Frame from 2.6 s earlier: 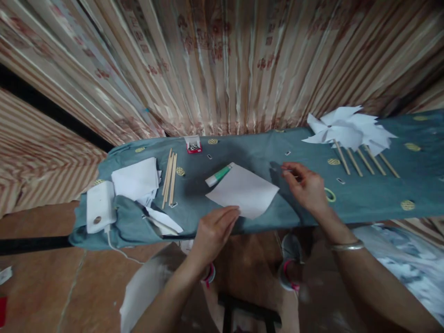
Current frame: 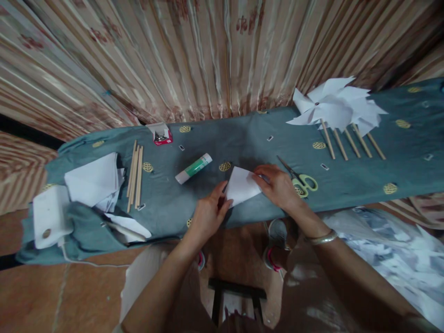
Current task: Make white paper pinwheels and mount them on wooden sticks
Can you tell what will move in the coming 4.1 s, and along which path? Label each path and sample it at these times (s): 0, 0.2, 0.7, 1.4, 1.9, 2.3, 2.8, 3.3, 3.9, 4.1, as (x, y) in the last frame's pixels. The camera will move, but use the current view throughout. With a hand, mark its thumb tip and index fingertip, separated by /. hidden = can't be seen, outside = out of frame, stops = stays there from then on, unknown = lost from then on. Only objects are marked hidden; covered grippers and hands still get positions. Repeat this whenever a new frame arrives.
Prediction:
white paper square: (242, 188) (242, 185) (239, 185) (238, 184) (241, 182) (245, 185) (242, 186) (242, 189) (240, 195) (235, 194)
left hand: (229, 200)/(227, 183) (235, 206)/(240, 192) (250, 226)/(251, 200) (247, 223)/(249, 198) (241, 219)/(248, 198) (225, 227)/(232, 206) (216, 222)/(216, 205) (232, 209)/(226, 184) (223, 194)/(204, 167) (219, 196)/(221, 183)
right hand: (254, 175)/(251, 178) (252, 177)/(251, 178) (253, 175)/(251, 177) (253, 174)/(250, 177) (251, 188)/(260, 167) (269, 179)/(277, 162) (270, 176)/(265, 164) (258, 183)/(252, 178) (262, 184)/(256, 183) (264, 196)/(251, 182)

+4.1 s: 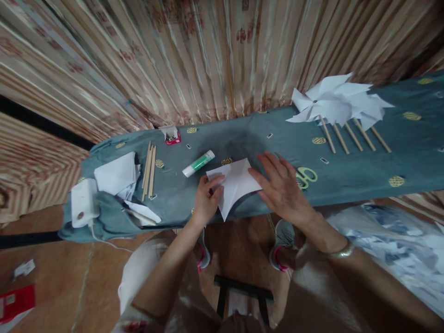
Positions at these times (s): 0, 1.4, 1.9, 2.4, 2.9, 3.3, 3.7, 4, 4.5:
left hand: (221, 187)/(222, 176) (227, 193)/(226, 188) (247, 217)/(249, 194) (249, 217)/(248, 192) (249, 217)/(247, 192) (250, 218)/(247, 192) (248, 220)/(246, 194) (229, 221)/(229, 197) (215, 225)/(212, 201)
right hand: (261, 186)/(248, 173) (263, 190)/(261, 193) (261, 188)/(261, 190) (261, 187)/(261, 189) (262, 187)/(262, 189) (246, 195)/(252, 176) (249, 195)/(252, 177) (258, 196)/(260, 179) (277, 197)/(272, 183)

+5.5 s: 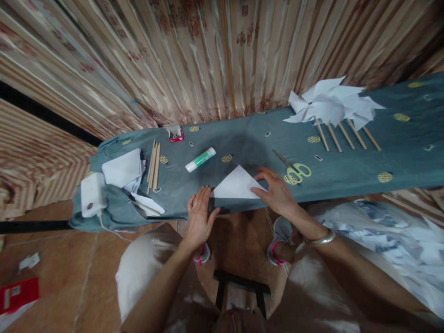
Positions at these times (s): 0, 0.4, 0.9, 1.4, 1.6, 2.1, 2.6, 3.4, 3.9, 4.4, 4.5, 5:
white paper square: (239, 185) (234, 169) (238, 162) (248, 167) (243, 162) (237, 148) (211, 133) (216, 135) (218, 136) (217, 136) (217, 137) (223, 142)
green-handled scissors: (291, 167) (291, 167) (291, 167) (291, 167) (294, 167) (281, 162) (246, 180) (238, 181) stops
left hand: (217, 207)/(211, 188) (207, 186)/(205, 176) (216, 172)/(215, 169) (230, 169)/(229, 170) (226, 163)/(223, 162) (217, 153)/(215, 151) (193, 144)/(191, 144) (198, 144)/(196, 146) (199, 146)/(197, 146) (199, 146)/(197, 145) (198, 146)/(197, 145) (204, 149)/(203, 148)
right hand: (252, 187)/(253, 181) (255, 176)/(256, 177) (258, 174)/(257, 176) (290, 165)/(284, 156) (295, 171)/(296, 167) (281, 163)/(282, 160) (245, 181)/(237, 181) (236, 188)/(230, 186) (236, 187)/(231, 185) stops

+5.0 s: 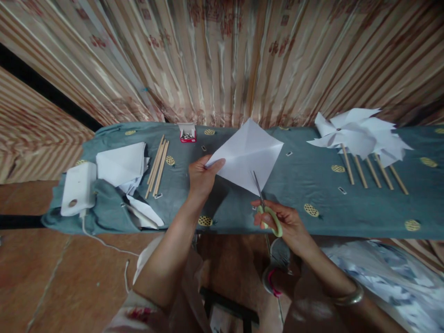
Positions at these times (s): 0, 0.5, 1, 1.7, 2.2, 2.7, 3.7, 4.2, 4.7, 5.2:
white paper square: (248, 155) (248, 155) (253, 160) (255, 164) (255, 163) (255, 163) (252, 163) (248, 171) (260, 193) (262, 171)
green-handled scissors: (264, 205) (264, 206) (265, 204) (266, 204) (266, 204) (267, 204) (265, 208) (324, 189) (298, 191) (289, 179)
left hand: (224, 160)/(223, 159) (225, 160)/(223, 159) (230, 163)/(228, 162) (232, 166)/(230, 165) (232, 166)/(230, 165) (233, 167)/(230, 165) (230, 167)/(227, 164) (228, 172)/(225, 166) (243, 179)/(239, 167) (272, 196)/(265, 184)
right hand: (259, 215)/(252, 207) (258, 214)/(252, 207) (261, 211)/(259, 206) (264, 211)/(259, 207) (263, 210)/(260, 207) (263, 209)/(262, 208) (262, 219)/(256, 211) (303, 201)/(306, 189) (283, 201)/(288, 190) (271, 187)/(278, 178)

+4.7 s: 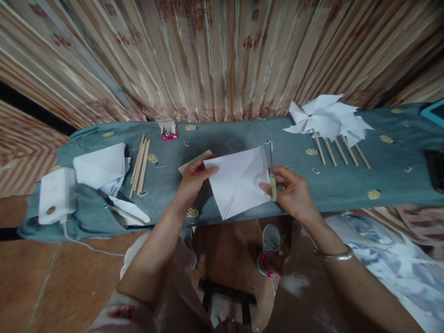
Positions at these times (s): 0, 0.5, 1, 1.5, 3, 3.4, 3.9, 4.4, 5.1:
white paper square: (239, 180) (238, 159) (223, 153) (200, 140) (212, 145) (212, 145) (215, 147) (215, 148) (221, 152)
green-handled scissors: (272, 174) (264, 165) (252, 167) (235, 199) (233, 194) (234, 194) (235, 193) stops
left hand: (220, 168)/(218, 158) (246, 181)/(242, 171) (230, 170)/(221, 164) (209, 154)/(200, 149) (219, 159)/(211, 152) (218, 160)/(211, 153) (220, 162)/(212, 151) (220, 165)/(212, 154) (224, 169)/(218, 163)
right hand: (259, 185)/(265, 175) (249, 173)/(255, 165) (235, 175)/(245, 171) (225, 208)/(228, 207) (223, 206)/(226, 205) (223, 207)/(226, 204) (223, 205)/(227, 202) (223, 206)/(229, 203) (223, 202)/(229, 199)

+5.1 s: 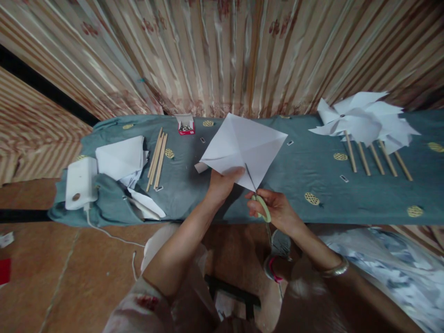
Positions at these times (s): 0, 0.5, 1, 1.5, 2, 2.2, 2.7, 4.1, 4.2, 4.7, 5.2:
white paper square: (243, 151) (245, 153) (245, 155) (245, 155) (243, 155) (243, 156) (233, 149) (297, 173) (306, 168) (293, 157) (242, 145)
green-handled scissors: (257, 194) (257, 194) (258, 193) (258, 193) (258, 192) (258, 192) (262, 195) (352, 170) (365, 165) (355, 159) (301, 179)
left hand: (246, 169)/(238, 162) (247, 171)/(239, 164) (249, 172)/(240, 166) (250, 173)/(241, 166) (249, 173)/(240, 167) (248, 173)/(241, 166) (238, 165)/(230, 155) (276, 172)/(270, 174) (282, 162)/(274, 166) (280, 157)/(277, 158) (233, 149)/(233, 144)
right hand: (244, 205)/(247, 202) (246, 203)/(247, 201) (246, 203)/(249, 203) (246, 202)/(247, 202) (246, 202)/(247, 202) (245, 203)/(248, 202) (259, 209)/(255, 208) (324, 172)/(322, 166) (335, 168)/(332, 163) (324, 160)/(323, 154) (295, 178)/(278, 184)

